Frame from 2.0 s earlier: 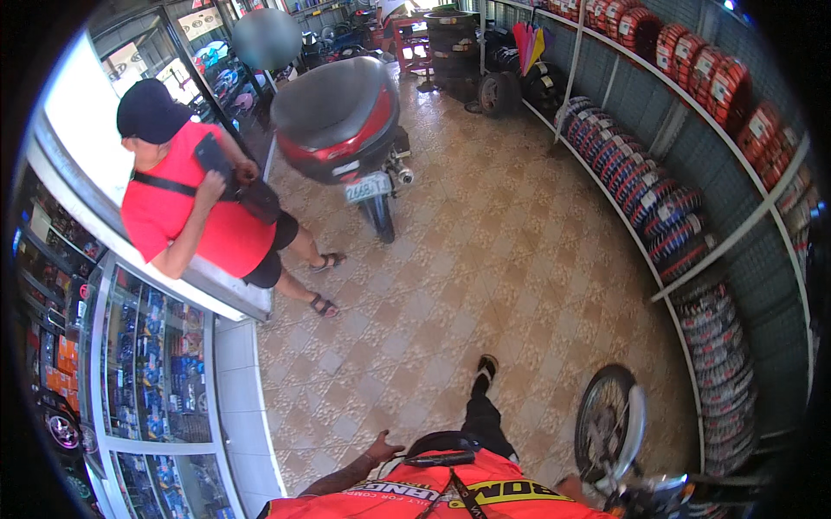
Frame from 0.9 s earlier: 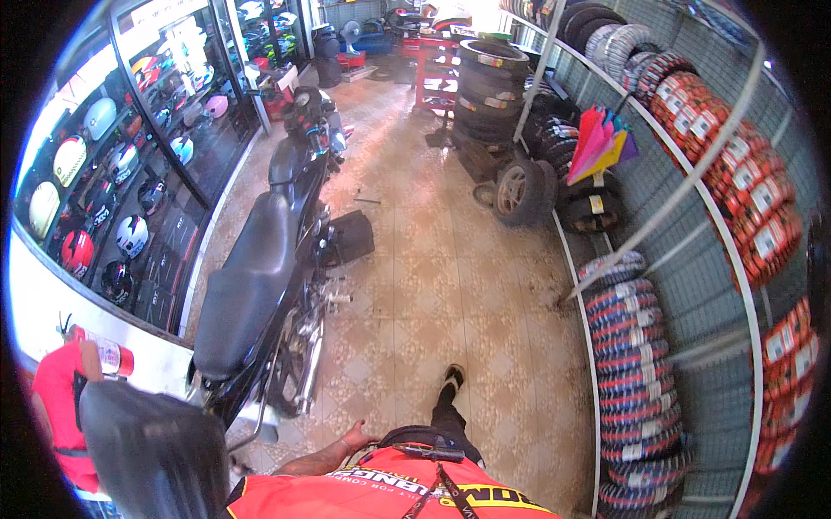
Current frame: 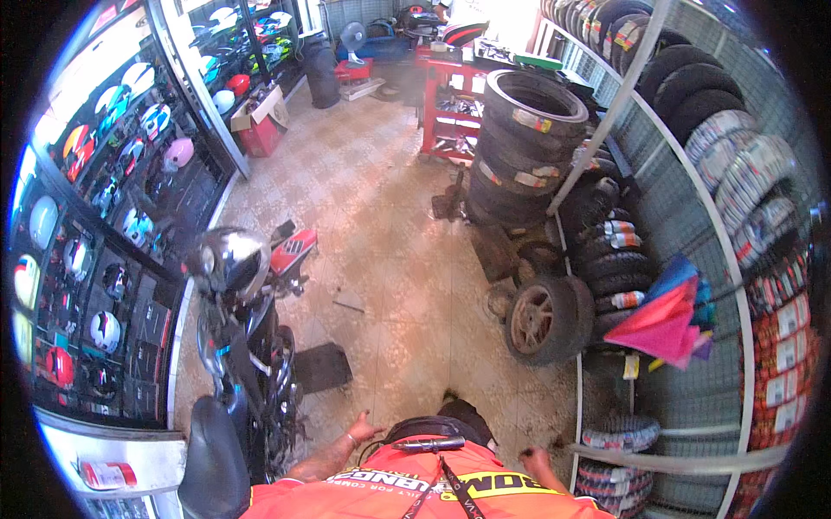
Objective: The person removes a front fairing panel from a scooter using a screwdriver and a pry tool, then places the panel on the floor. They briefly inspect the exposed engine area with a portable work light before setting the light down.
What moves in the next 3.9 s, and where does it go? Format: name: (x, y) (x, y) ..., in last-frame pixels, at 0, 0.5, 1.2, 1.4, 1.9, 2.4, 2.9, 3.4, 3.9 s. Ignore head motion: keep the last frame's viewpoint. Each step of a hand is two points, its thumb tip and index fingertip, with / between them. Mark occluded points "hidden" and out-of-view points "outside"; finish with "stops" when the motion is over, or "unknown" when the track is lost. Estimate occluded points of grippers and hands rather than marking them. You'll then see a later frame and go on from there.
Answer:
small metal hex key: hidden hidden (520, 44) (522, 44) (521, 55) (518, 60) (516, 60) (513, 63) hidden
left hand: (385, 430)/(365, 411) (399, 296)/(375, 285) (393, 219)/(377, 224) (389, 217)/(369, 215) (392, 199)/(368, 205) (394, 201)/(368, 204) (392, 201)/(367, 207) (396, 201)/(378, 218) (388, 206)/(376, 227)
right hand: (517, 458)/(522, 455) (514, 206)/(519, 206) (524, 40)/(525, 37) (525, 40)/(525, 38) (521, 53)/(523, 52) (520, 58)/(521, 58) (517, 60)/(518, 59) (514, 61)/(517, 61) (498, 56)/(502, 55)

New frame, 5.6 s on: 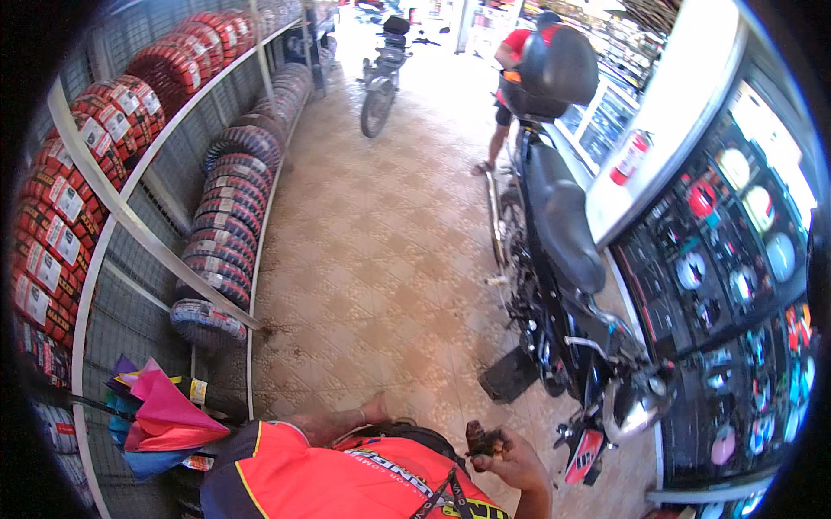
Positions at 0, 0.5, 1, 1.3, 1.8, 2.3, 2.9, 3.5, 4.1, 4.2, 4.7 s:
black vape pen: hidden (452, 191) (436, 46) (420, 28) (425, 13) (431, 11) (446, 44) hidden hidden hidden hidden
left hand: (395, 428)/(382, 395) (368, 366)/(344, 366) (380, 242)/(351, 239) (376, 203)/(351, 205) (384, 150)/(364, 151) (402, 108)/(387, 108) (424, 99)/(419, 98) (463, 75)/(454, 77) (465, 65)/(455, 69) (467, 60)/(455, 61) (460, 55)/(451, 57)
right hand: (472, 466)/(477, 449) (451, 203)/(448, 184) (433, 54)/(435, 41) (419, 30)/(420, 23) (425, 14)/(427, 10) (431, 12)/(431, 9) (450, 42)/(444, 46) (487, 46)/(486, 48) (502, 84)/(503, 87) (489, 59)/(491, 61) (489, 53)/(492, 55)

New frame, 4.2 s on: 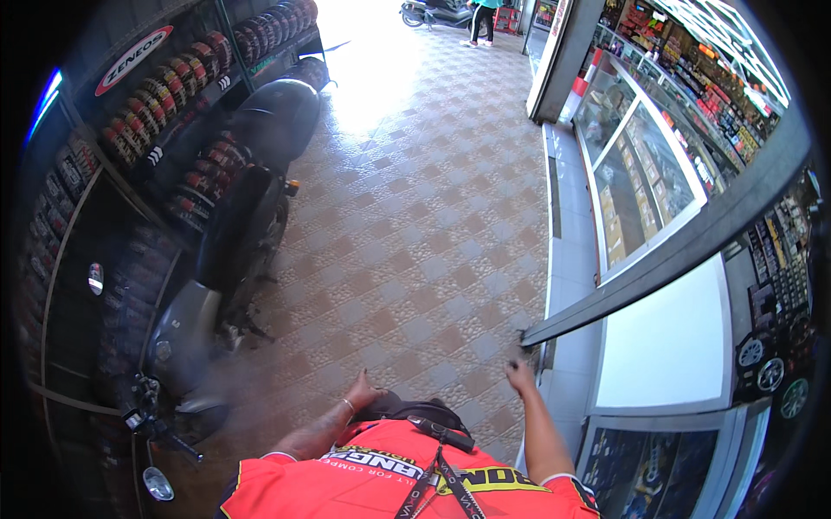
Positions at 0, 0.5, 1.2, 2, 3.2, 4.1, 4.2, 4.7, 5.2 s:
left hand: (386, 396)/(361, 371) (432, 291)/(411, 277) (456, 174)/(433, 173) (472, 113)/(458, 119) (481, 64)/(475, 72) (483, 41)/(476, 46) (483, 41)/(474, 45) (486, 31)/(478, 34) (487, 27)/(480, 31)
right hand: (504, 366)/(510, 363) (550, 283)/(555, 287) (533, 164)/(537, 169) (540, 152)/(543, 160) (533, 87)/(537, 91) (516, 54)/(518, 57) (513, 53)/(515, 56) (500, 20)/(500, 22) (519, 40)/(522, 43)

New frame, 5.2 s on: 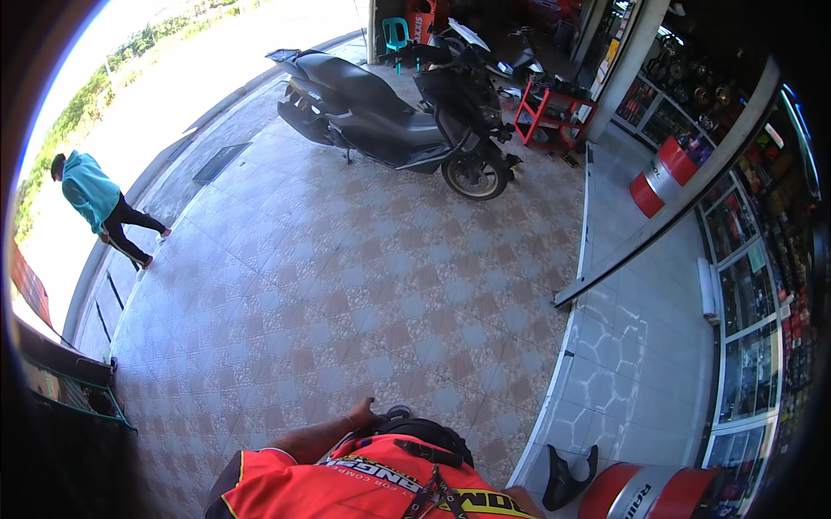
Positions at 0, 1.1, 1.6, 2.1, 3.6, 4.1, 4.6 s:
thin black-handled screwdriver: hidden hidden hidden hidden (541, 150) (532, 154) (562, 168)
left hand: (388, 422)/(369, 400) (478, 230)/(457, 224) (479, 199)/(456, 204) (489, 166)/(464, 165) (498, 171)/(473, 177) (497, 160)/(471, 161) (491, 161)/(467, 165)
right hand: (498, 486)/(504, 489) (546, 253)/(549, 260) (558, 241)/(563, 247) (495, 107)/(493, 106) (546, 154)/(546, 153) (532, 157)/(531, 159) (559, 169)/(561, 172)

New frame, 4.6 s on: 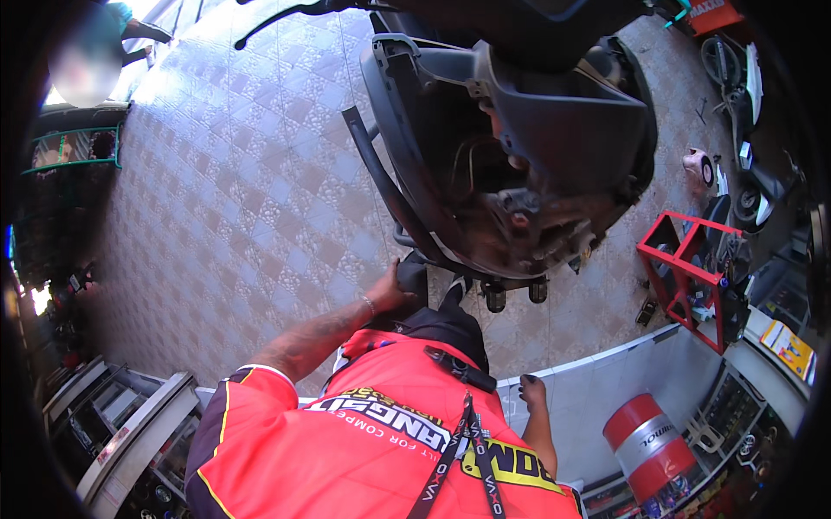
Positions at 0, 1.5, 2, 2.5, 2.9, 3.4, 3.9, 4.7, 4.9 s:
black portable work light: (734, 316) (734, 316) (734, 316) (734, 316) (734, 316) (734, 316) (760, 318) (669, 324) (674, 322)
thin black-handled screwdriver: (527, 380) (539, 322) (571, 388) (619, 379) hidden hidden hidden hidden hidden
left hand: (413, 299)/(394, 258) (414, 288)/(395, 255) (471, 319)/(456, 283) (526, 330)/(513, 293) (556, 333)/(527, 306) (603, 344)/(574, 326) (603, 337)/(567, 322) (599, 332)/(571, 312) (634, 349)/(618, 317)
right hand: (521, 378)/(521, 378) (532, 323)/(533, 321) (568, 388)/(567, 388) (618, 378)/(613, 378) (727, 319)/(726, 320) (740, 318)/(734, 309) (765, 322)/(758, 310) (690, 341)/(690, 341) (694, 339)/(696, 337)

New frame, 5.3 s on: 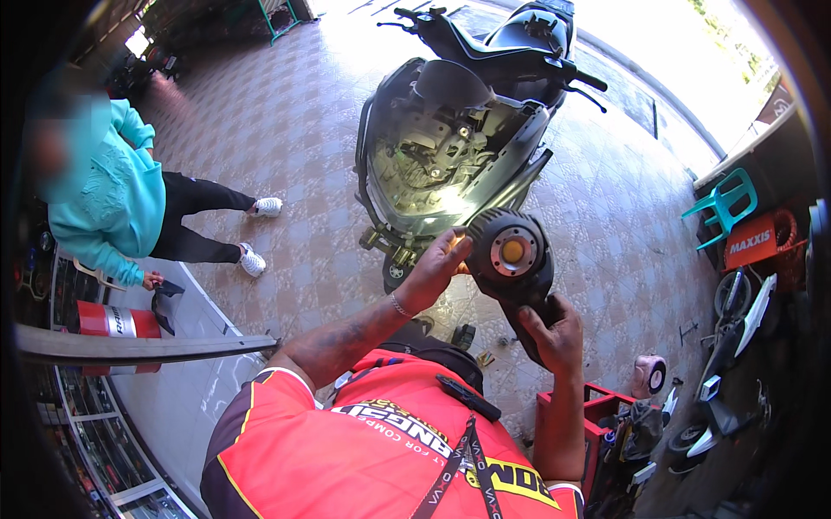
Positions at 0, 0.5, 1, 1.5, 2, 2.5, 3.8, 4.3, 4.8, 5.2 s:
black portable work light: (512, 262) (530, 178) (525, 163) (529, 160) (505, 145) (477, 174) (499, 181) (561, 139) (553, 123) (556, 132)
left hand: (464, 237)/(477, 230) (492, 158)/(501, 158) (494, 143)/(501, 148) (493, 138)/(505, 149) (506, 161)/(494, 119) (463, 201)/(461, 149) (491, 195)/(480, 157) (498, 162)/(482, 136) (495, 168)/(484, 139) (495, 176)/(483, 137)
right hand: (522, 309)/(533, 312) (529, 235)/(550, 226) (521, 198)/(535, 198) (527, 202)/(539, 199) (472, 228)/(496, 191) (495, 307)/(513, 230) (480, 242)/(494, 229) (564, 176)/(575, 187) (565, 146)/(567, 166) (566, 151)/(567, 169)

